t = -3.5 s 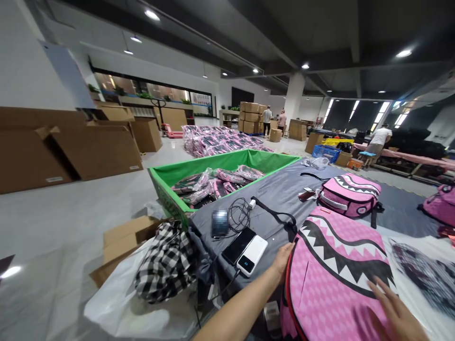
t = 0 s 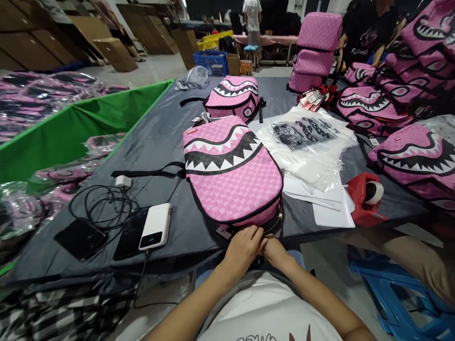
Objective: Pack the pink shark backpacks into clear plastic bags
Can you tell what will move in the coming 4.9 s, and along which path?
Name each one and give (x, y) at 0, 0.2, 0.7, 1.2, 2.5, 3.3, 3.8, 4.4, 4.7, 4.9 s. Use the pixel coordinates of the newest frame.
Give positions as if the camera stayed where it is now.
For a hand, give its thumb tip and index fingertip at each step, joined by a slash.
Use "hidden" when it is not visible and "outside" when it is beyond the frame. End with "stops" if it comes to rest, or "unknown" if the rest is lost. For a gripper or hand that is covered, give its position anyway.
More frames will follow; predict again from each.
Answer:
pink shark backpack: (232, 174) (232, 174) (230, 182) (231, 176) (221, 177) (227, 178) (228, 181) (224, 176) (215, 174) (215, 171)
translucent white wrapping sheet: (316, 197) (316, 197) (316, 197) (316, 197) (316, 197) (316, 197) (316, 197) (316, 197) (316, 197) (325, 206)
left hand: (267, 235)/(264, 231) (253, 236)/(253, 237) (258, 234)/(259, 239) (265, 234)/(264, 242) (211, 247)/(219, 246) (208, 207)/(206, 197) (198, 197)/(198, 201) (199, 224)/(199, 229) (240, 238)/(243, 229) (247, 232)/(240, 242)
right hand: (253, 242)/(254, 251) (256, 238)/(253, 246) (254, 252)/(260, 267) (246, 242)/(253, 256) (238, 250)/(243, 246) (227, 239)/(230, 243) (227, 241)/(231, 245) (221, 243)/(223, 232) (257, 226)/(255, 226) (311, 211)/(314, 212)

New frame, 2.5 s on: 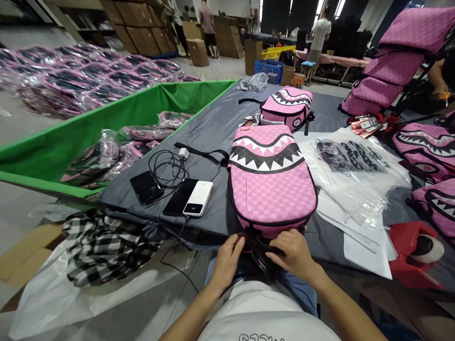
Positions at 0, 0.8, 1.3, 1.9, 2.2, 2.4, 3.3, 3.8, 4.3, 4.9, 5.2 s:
translucent white wrapping sheet: (348, 230) (348, 230) (348, 230) (348, 230) (348, 230) (362, 243) (332, 254) (277, 278) (264, 256) (277, 254) (287, 256)
left hand: (242, 237)/(246, 239) (246, 200)/(246, 191) (242, 188)/(240, 192) (238, 212)/(237, 217) (271, 240)/(274, 232) (277, 237)/(266, 243) (314, 260)/(315, 266) (270, 274)/(277, 267) (251, 223)/(246, 230) (273, 245)/(272, 245) (270, 248)/(269, 249)
right hand: (266, 250)/(271, 249) (259, 235)/(260, 241) (258, 238)/(259, 243) (250, 237)/(254, 228) (288, 235)/(286, 234) (345, 242)/(346, 244) (311, 269)/(304, 266) (289, 275)/(293, 270) (283, 250)/(273, 243) (282, 253)/(279, 239) (303, 249)/(306, 254)

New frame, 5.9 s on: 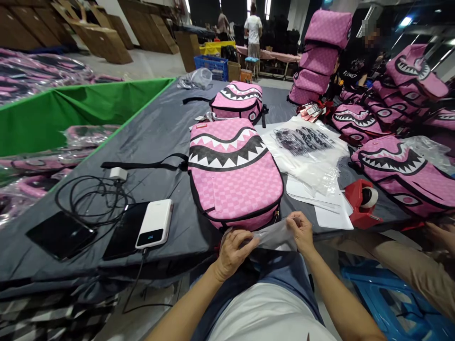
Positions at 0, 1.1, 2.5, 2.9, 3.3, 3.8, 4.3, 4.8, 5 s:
pink shark backpack: (235, 172) (238, 175) (237, 175) (230, 160) (227, 156) (226, 164) (230, 168) (236, 180) (239, 175)
translucent white wrapping sheet: (273, 237) (261, 237) (259, 236) (251, 216) (239, 177) (232, 202) (248, 207) (255, 234) (261, 231)
left hand: (251, 241)/(258, 240) (249, 242)/(253, 238) (249, 243)/(245, 241) (227, 217)/(219, 208) (203, 169)/(206, 180) (193, 186)/(205, 196) (222, 211)/(227, 211) (237, 235)/(243, 237) (243, 240)/(246, 237)
right hand: (286, 217)/(287, 221) (274, 228)/(271, 227) (272, 225)/(273, 227) (273, 207)/(274, 193) (262, 179)/(272, 174) (257, 208)/(264, 195) (272, 196)/(270, 201) (274, 221)/(270, 224) (274, 225)/(268, 220)

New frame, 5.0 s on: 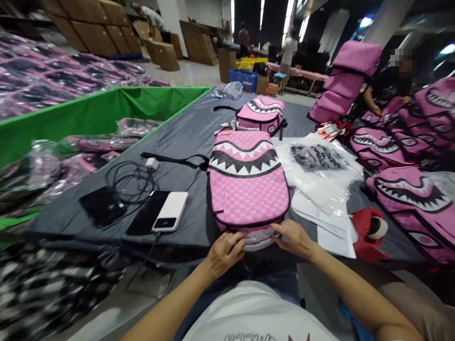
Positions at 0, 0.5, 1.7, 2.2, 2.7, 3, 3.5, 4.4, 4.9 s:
translucent white wrapping sheet: (259, 241) (259, 246) (254, 245) (265, 242) (267, 239) (268, 239) (270, 236) (260, 242) (273, 241)
left hand: (241, 246)/(245, 244) (241, 242)/(252, 236) (240, 255)/(236, 260) (257, 245)/(257, 244) (271, 238)/(264, 254) (272, 240)/(265, 254) (262, 246)/(258, 250) (255, 245)/(261, 233) (278, 246)/(265, 258)
right hand: (273, 238)/(267, 231) (269, 241)/(271, 241) (273, 237)/(271, 240) (277, 234)/(279, 231) (276, 227)/(275, 229) (279, 224)/(277, 232) (277, 227)/(278, 228) (261, 244)/(258, 234) (278, 247)/(275, 232)

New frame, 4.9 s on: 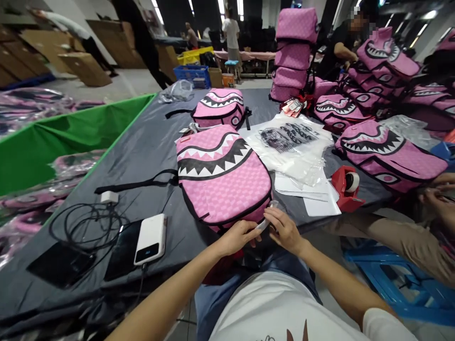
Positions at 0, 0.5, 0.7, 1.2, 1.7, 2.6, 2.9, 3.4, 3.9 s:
translucent white wrapping sheet: (263, 224) (270, 217) (269, 216) (270, 215) (267, 217) (268, 214) (268, 215) (268, 217) (268, 222)
left hand: (267, 227)/(261, 241) (270, 229)/(266, 237) (268, 232)/(266, 234) (263, 235)/(268, 225) (266, 231)/(265, 226) (264, 229)/(267, 227) (263, 229)/(267, 226) (263, 230)/(263, 217) (253, 247)/(264, 241)
right hand: (270, 228)/(263, 215) (288, 206)/(286, 193) (358, 195)/(354, 195) (355, 191)/(356, 198) (323, 206)/(325, 217) (260, 229)/(262, 231) (258, 230)/(262, 227) (268, 231)/(266, 229) (282, 225)/(276, 220)

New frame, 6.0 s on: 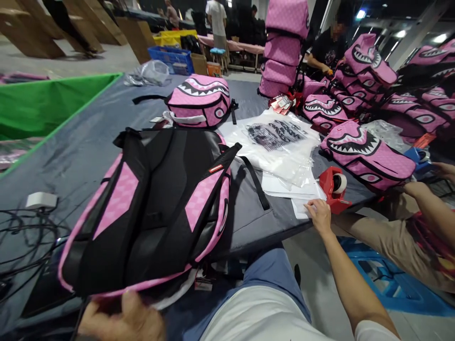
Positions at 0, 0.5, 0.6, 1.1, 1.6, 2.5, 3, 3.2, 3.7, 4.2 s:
pink shark backpack: (153, 210) (189, 175) stops
translucent white wrapping sheet: (307, 206) (255, 263) (251, 254) (243, 248) (288, 273) (206, 252) (207, 246) (207, 248) (191, 260) (194, 254)
left hand: (137, 284)/(113, 284) (256, 267)/(250, 246) (249, 252)/(249, 257) (243, 249)/(245, 256) (208, 249)/(206, 239) (237, 250)/(237, 245) (204, 245)/(206, 240) (207, 245)/(207, 242) (200, 250)/(202, 251) (205, 244)/(206, 243)
right hand: (306, 200)/(308, 206) (240, 255)/(250, 247) (247, 259)/(250, 238) (244, 242)/(248, 236) (275, 253)/(286, 258) (205, 239)/(218, 235) (209, 239)/(214, 235) (210, 230)/(216, 233) (199, 249)/(202, 250) (207, 257)/(198, 260)

